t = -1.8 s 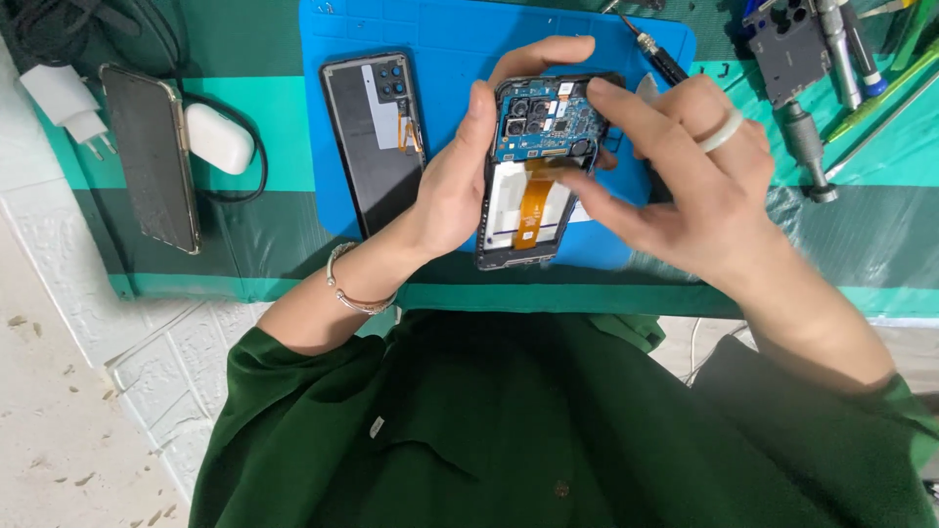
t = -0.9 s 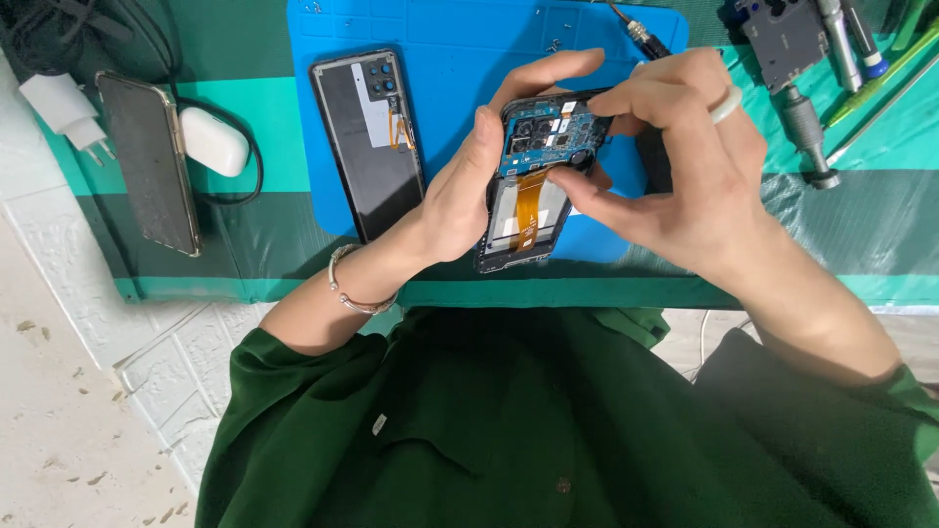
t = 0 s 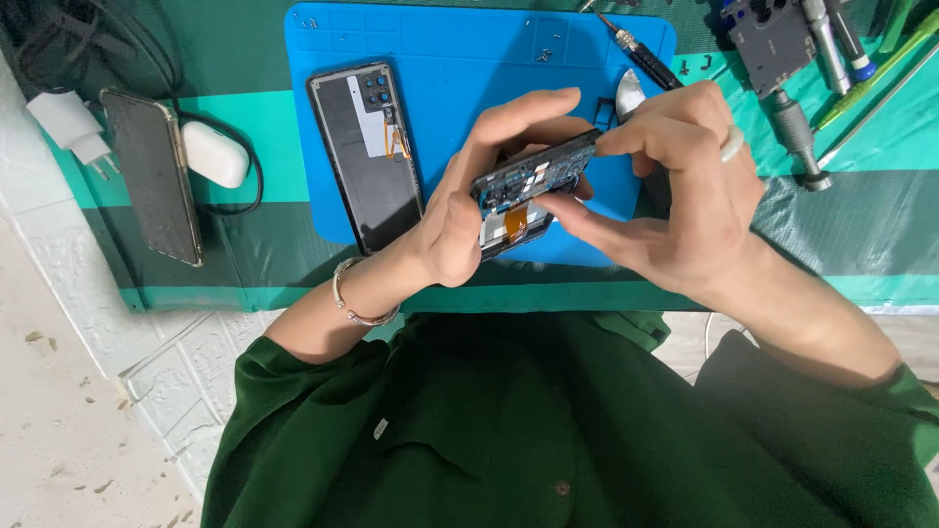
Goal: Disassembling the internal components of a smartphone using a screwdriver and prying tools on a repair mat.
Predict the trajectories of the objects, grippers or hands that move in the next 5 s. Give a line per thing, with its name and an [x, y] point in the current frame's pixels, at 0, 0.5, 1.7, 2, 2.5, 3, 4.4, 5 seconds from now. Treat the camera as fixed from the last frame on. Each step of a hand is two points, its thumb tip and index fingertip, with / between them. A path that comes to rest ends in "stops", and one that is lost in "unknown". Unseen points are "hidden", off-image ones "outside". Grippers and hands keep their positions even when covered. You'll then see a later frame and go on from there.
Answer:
opened phone chassis with orange ribbon cable: [525, 197] [513, 196] [516, 197] [498, 183] [476, 148] [447, 121] [443, 106] [443, 106]
blue phone motherboard: [534, 176] [510, 154] [533, 186] [567, 172] [596, 85] [538, 77] [511, 101] [513, 115]
left hand: [460, 207]/[563, 108] [419, 139]/[548, 103] [451, 170]/[554, 97] [411, 119]/[522, 59] [394, 70]/[474, 51] [438, 65]/[424, 17] [513, 144]/[505, 147] [514, 152]/[509, 148]
right hand: [536, 206]/[617, 141] [570, 210]/[606, 141] [595, 192]/[612, 176] [619, 171]/[648, 140] [645, 106]/[649, 83] [577, 115]/[574, 81] [541, 146]/[548, 126] [545, 156]/[557, 136]

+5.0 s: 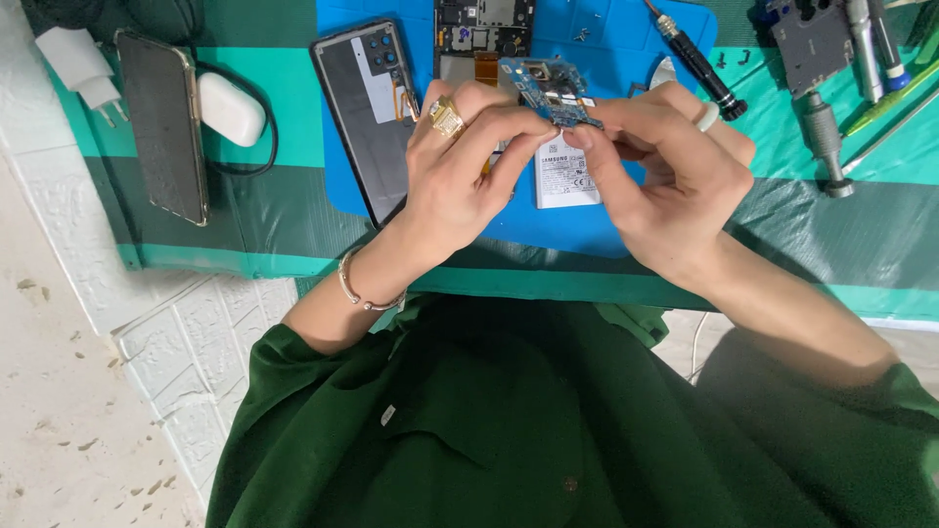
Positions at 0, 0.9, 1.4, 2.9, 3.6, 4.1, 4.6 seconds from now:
blue phone motherboard: [549, 91] [588, 48] [618, 82] [638, 126] [649, 140] [574, 67] [482, 34]
black-handled pry blade: [666, 88] [666, 88] [666, 88] [666, 88] [666, 88] [666, 88] [668, 125]
left hand: [545, 130]/[541, 125] [525, 113]/[521, 114] [567, 125]/[570, 44] [559, 111]/[565, 117] [569, 170]/[587, 148] [528, 102]/[539, 69] [513, 100]/[481, 16]
right hand: [577, 136]/[592, 116] [621, 88]/[622, 72] [669, 117]/[674, 72] [683, 134]/[660, 135] [671, 142]/[637, 118] [643, 149]/[638, 113] [647, 157]/[708, 111]

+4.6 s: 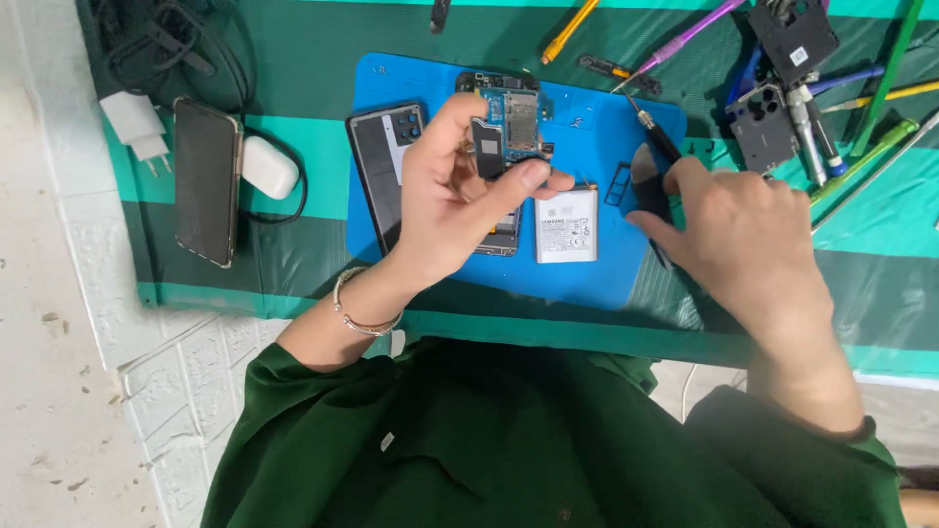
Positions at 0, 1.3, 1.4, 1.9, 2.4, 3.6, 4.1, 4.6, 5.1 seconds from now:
blue phone motherboard: [508, 129] [560, 189] [559, 188] [560, 189] [558, 179] [560, 167] [555, 153] [569, 179] [544, 221]
black-handled pry blade: [653, 198] [644, 231] [643, 230] [642, 225] [631, 222] [652, 217] [664, 192] [666, 209] [595, 269]
left hand: [529, 179]/[508, 117] [567, 212]/[562, 154] [570, 215]/[565, 152] [576, 215]/[575, 172] [579, 213]/[578, 202] [560, 172]/[586, 145] [558, 170]/[584, 123] [556, 173]/[590, 154] [557, 191]/[576, 191]
right hand: [635, 223]/[686, 189] [617, 257]/[660, 194] [620, 256]/[660, 192] [622, 254]/[653, 193] [609, 256]/[638, 180] [672, 221]/[658, 206] [650, 202]/[639, 207] [606, 209]/[619, 179] [557, 247]/[549, 240]

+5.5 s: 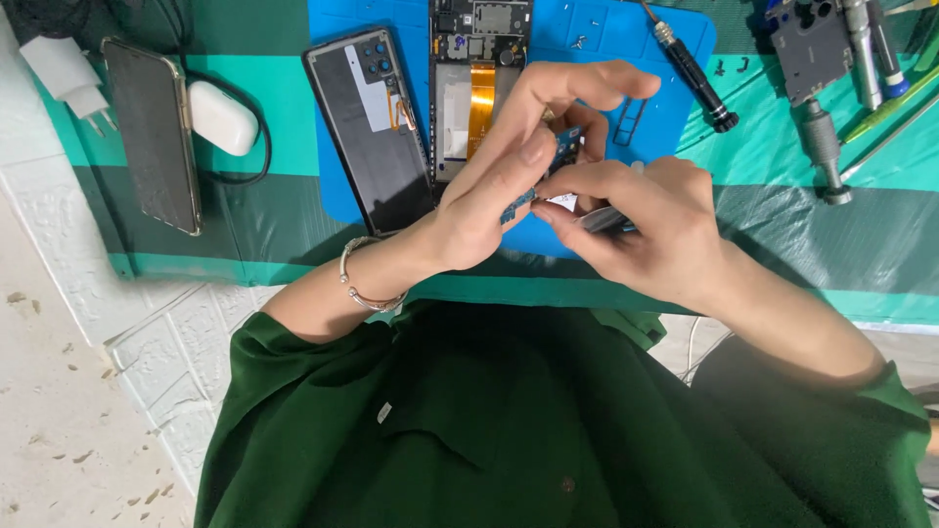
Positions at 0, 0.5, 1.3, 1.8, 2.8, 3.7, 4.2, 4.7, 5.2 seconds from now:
blue phone motherboard: [540, 170] [542, 166] [469, 59] [531, 145] [539, 119] [549, 131] [537, 124] [522, 114] [583, 134]
black-handled pry blade: [610, 221] [617, 199] [662, 85] [639, 188] [641, 161] [594, 183] [622, 166] [635, 151] [675, 141]
small camera module with silver connector: [537, 197] [547, 192] [570, 104] [587, 42] stops
small black camera module with flex tab: hidden hidden hidden [554, 164] [564, 143] [614, 114] hidden hidden hidden
left hand: [542, 143]/[612, 112] [529, 134]/[618, 81] [411, 40]/outside [477, 128]/[622, 74] [491, 93]/[600, 58] [512, 102]/[609, 94] [477, 99]/[591, 69] [430, 64]/[567, 72] [586, 147]/[608, 101]
right hand: [544, 215]/[552, 192] [548, 203]/[565, 188] [592, 84]/[610, 82] [569, 179]/[579, 151] [575, 144]/[598, 121] [548, 168]/[550, 151] [559, 151]/[580, 133] [551, 164]/[589, 115] [614, 113]/[609, 128]

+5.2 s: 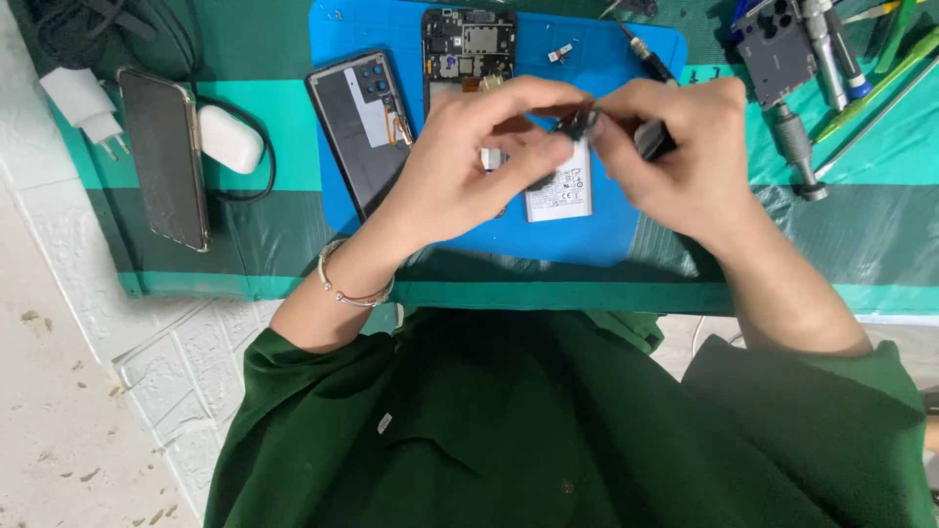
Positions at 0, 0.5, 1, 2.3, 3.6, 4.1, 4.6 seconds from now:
blue phone motherboard: [566, 135] [540, 86] [548, 99] [547, 101] [533, 78] [501, 76] [515, 74]
black-handled pry blade: [653, 139] [671, 129] [648, 141] [642, 137] [633, 133] [635, 85] [638, 36]
small square black camera module: hidden hidden [583, 93] [586, 96] [581, 104] [529, 132] [529, 132]
left hand: [567, 144]/[586, 102] [539, 103]/[532, 121] [556, 128]/[567, 90] [560, 121]/[577, 75] [547, 96]/[547, 94] [511, 93]/[510, 101] [528, 96]/[540, 77]
right hand: [594, 115]/[591, 130] [600, 108]/[614, 93] [587, 121]/[590, 96] [582, 106]/[596, 96] [581, 112]/[590, 90] unknown

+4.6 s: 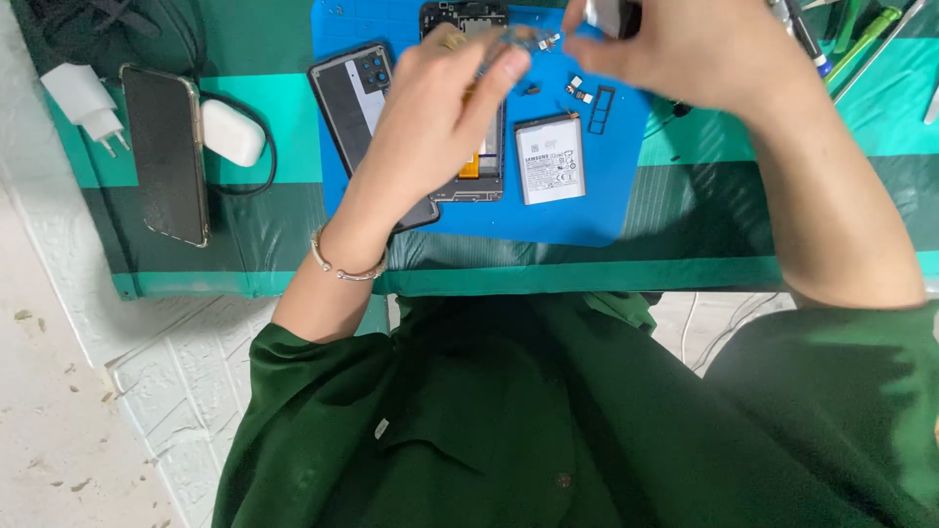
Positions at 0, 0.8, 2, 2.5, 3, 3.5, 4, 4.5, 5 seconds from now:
blue phone motherboard: [506, 47] [469, 31] [537, 46] [535, 48] outside outside outside outside [666, 18]
black-handled pry blade: [616, 18] [636, 69] [659, 73] [663, 94] outside [848, 29] [766, 74] [830, 34] [804, 73]
left hand: [520, 64]/[529, 53] [479, 38]/outside [524, 75]/[564, 5] [543, 63]/[543, 40] outside unknown
right hand: [571, 64]/[576, 41] [584, 78]/[590, 62] [633, 97]/[620, 61] [639, 98]/[630, 92] outside [785, 21]/outside [718, 33]/outside [753, 43]/[766, 3] [733, 97]/[763, 49]

